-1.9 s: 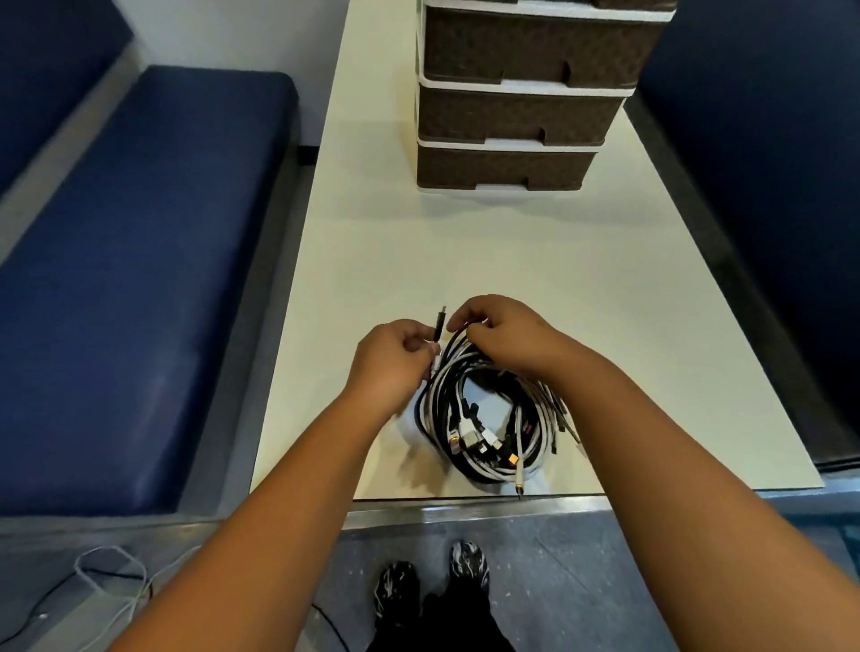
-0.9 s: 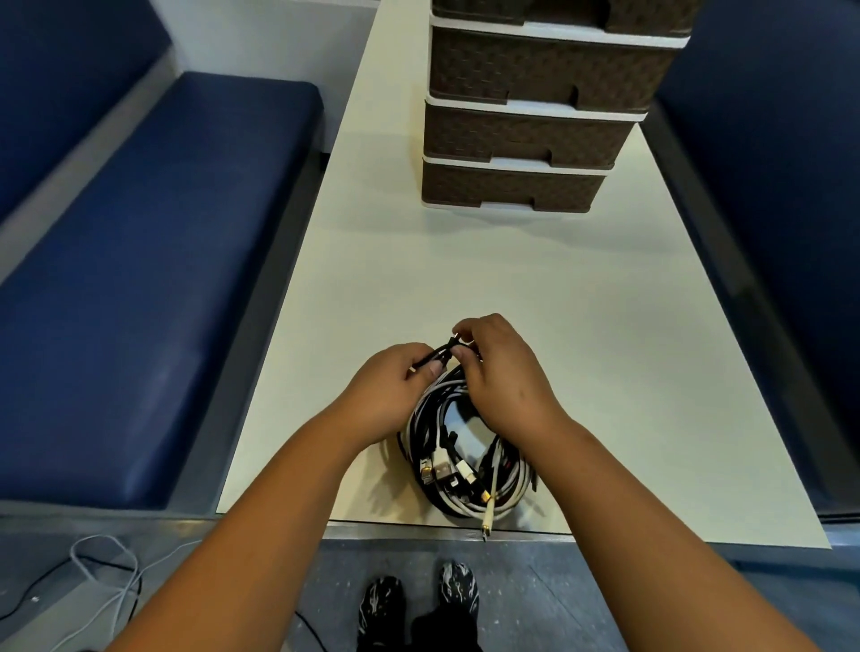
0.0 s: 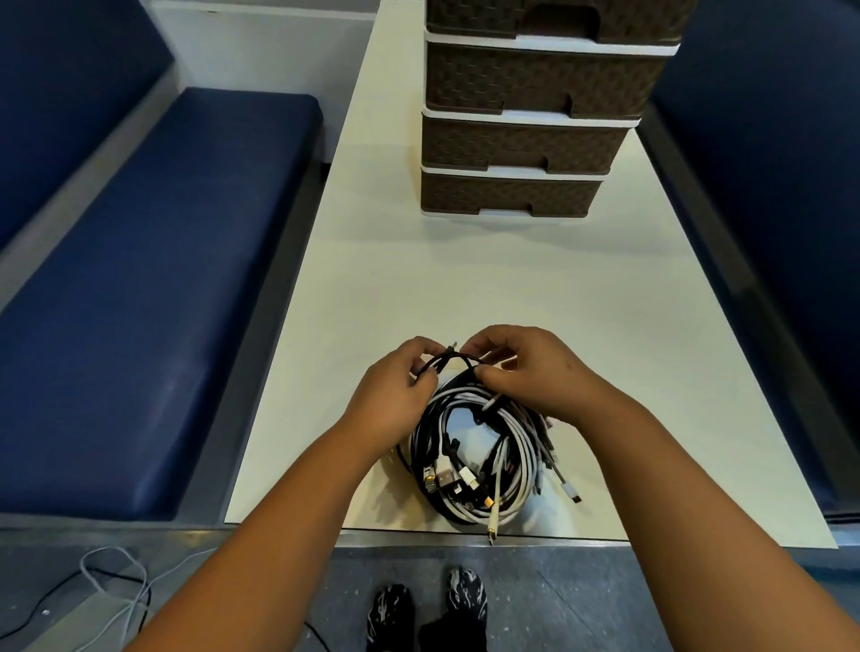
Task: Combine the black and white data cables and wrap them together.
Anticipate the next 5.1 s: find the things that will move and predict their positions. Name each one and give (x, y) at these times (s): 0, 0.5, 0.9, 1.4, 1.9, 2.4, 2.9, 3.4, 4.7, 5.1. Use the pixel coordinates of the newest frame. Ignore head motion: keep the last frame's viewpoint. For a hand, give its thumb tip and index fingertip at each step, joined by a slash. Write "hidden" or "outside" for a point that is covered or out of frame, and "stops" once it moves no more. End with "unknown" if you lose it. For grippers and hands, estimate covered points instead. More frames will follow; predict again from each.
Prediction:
coiled bundle of black and white data cables: (473, 441) (472, 440) (472, 444) (474, 442) (472, 442) (469, 438) (468, 437) (468, 439) (485, 425) (519, 395)
left hand: (430, 368)/(448, 352) (456, 365)/(462, 365) (453, 361)/(449, 364) (455, 367)/(453, 368) (451, 364)/(458, 359) (452, 359)/(463, 363) (454, 360)/(458, 349) (455, 356)/(453, 333) (459, 395)/(445, 348) (503, 373)/(475, 326)
right hand: (478, 370)/(463, 357) (471, 371)/(476, 363) (473, 366)/(462, 355) (474, 363)/(466, 356) (478, 360)/(468, 353) (477, 356)/(467, 346) (481, 356)/(480, 362) (489, 350)/(480, 359) (528, 407)/(545, 381) (561, 374)/(573, 351)

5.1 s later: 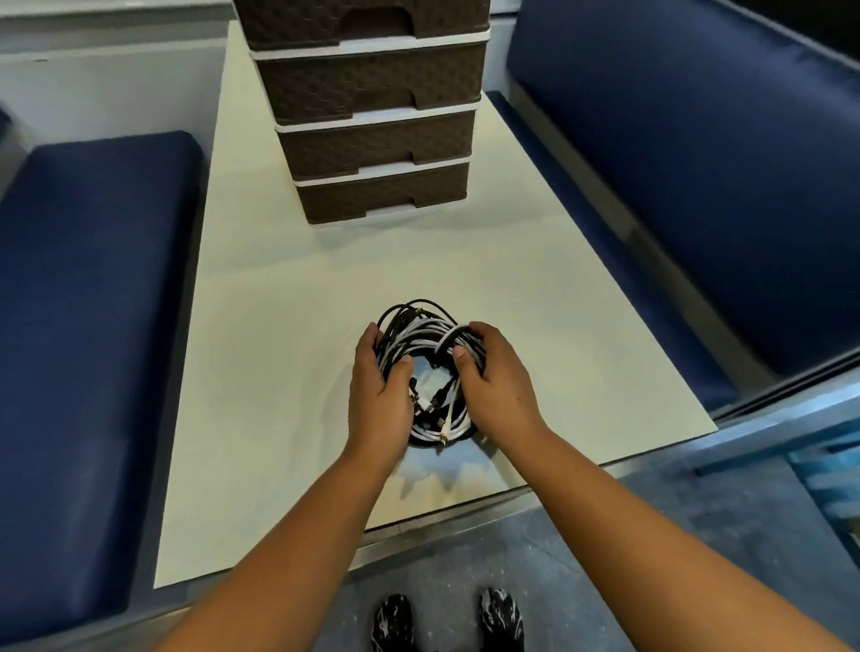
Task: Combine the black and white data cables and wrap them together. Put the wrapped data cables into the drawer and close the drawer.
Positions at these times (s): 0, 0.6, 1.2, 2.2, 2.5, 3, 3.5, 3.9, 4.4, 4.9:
coiled bundle of black and white data cables: (429, 375) (446, 367) (438, 369) (431, 364) (427, 364) (432, 363) (426, 370) (431, 369) stops
left hand: (405, 359)/(374, 321) (415, 322)/(417, 323) (467, 439)/(469, 431) (477, 395)/(483, 364) (476, 393)/(484, 361) (500, 380)/(484, 350) (395, 326)/(367, 311) (394, 333)/(358, 321) (363, 264)/(323, 262) outside
right hand: (461, 345)/(470, 322) (524, 344)/(518, 351) (482, 409)/(467, 397) (505, 338)/(511, 364) (491, 335)/(491, 350) (504, 342)/(504, 351) (447, 342)/(462, 309) (449, 336)/(456, 302) (457, 255)/(462, 241) (412, 145)/(396, 169)

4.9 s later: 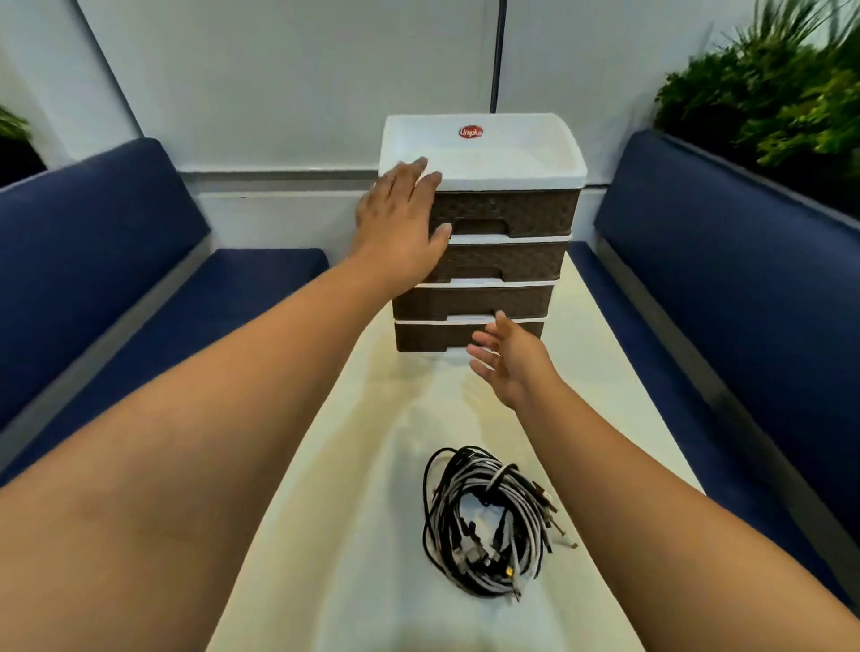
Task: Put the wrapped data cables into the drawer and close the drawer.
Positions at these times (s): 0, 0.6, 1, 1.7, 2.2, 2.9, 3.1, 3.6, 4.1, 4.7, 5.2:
coiled bundle of black and white data cables: (488, 522) (488, 522) (488, 522) (488, 522) (485, 524) (487, 523) (486, 520) (498, 511) (486, 494) (487, 327) (490, 312)
brown woven-pattern plastic drawer: (473, 301) (471, 302) (476, 324) (479, 353) stops
left hand: (445, 220)/(433, 166) (466, 189)/(460, 165) (460, 185)/(459, 168) (480, 213)/(476, 164) (481, 501)/(477, 427) (500, 495)/(495, 463) (489, 491)/(466, 458) (480, 480)/(452, 473) (467, 459)/(441, 460) (474, 280)/(462, 307) (474, 296)/(463, 317)
right hand: (493, 317)/(478, 329) (473, 290)/(467, 303) (475, 325)/(472, 326) (493, 370)/(489, 371) (506, 500)/(551, 499) (526, 512)/(542, 488) (543, 477)/(573, 467) (533, 497)/(550, 519) (524, 478)/(546, 494) (525, 311)/(521, 332) (513, 291)/(527, 311)

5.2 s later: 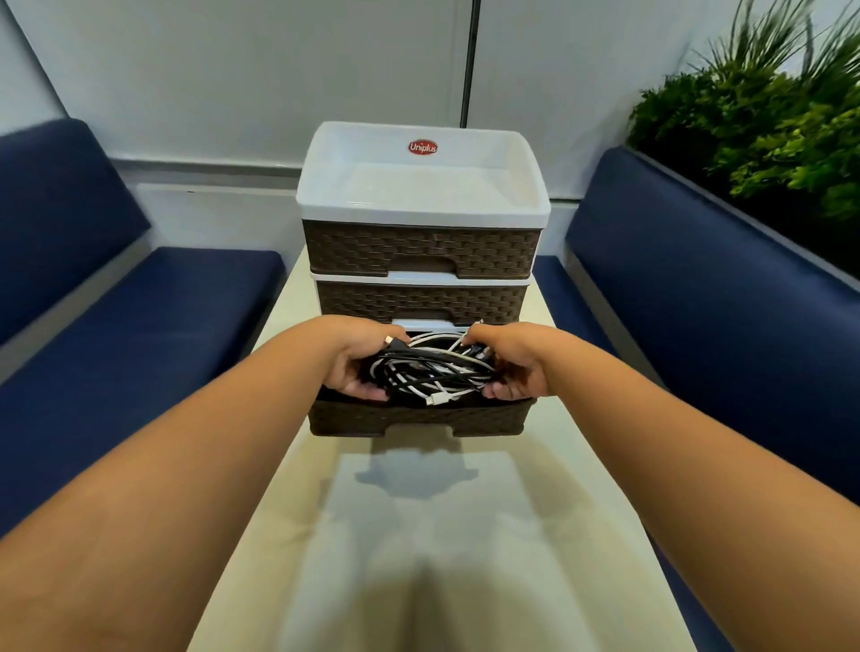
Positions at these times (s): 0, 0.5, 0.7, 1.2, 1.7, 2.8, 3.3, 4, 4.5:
coiled bundle of black and white data cables: (433, 368) (421, 369) (418, 369) (416, 368) (417, 344) (417, 344) (417, 344) (417, 344) hidden
brown woven-pattern plastic drawer: (419, 417) (419, 417) (419, 417) (419, 417) (420, 416) (422, 359) (424, 361) (421, 360) (420, 348)
left hand: (414, 348)/(401, 373) (404, 333)/(389, 352) (398, 327)/(393, 345) (377, 321)/(368, 336) (327, 416)/(317, 400) (352, 344)/(337, 311) (392, 361)/(387, 334) (361, 348)/(310, 319) (356, 334)/(332, 320)
right hand: (460, 344)/(476, 369) (449, 344)/(454, 362) (447, 343)/(450, 358) (458, 337)/(475, 356) (515, 409)/(533, 382) (501, 349)/(513, 318) (502, 350)/(512, 319) (502, 350)/(513, 318) (498, 339)/(510, 326)

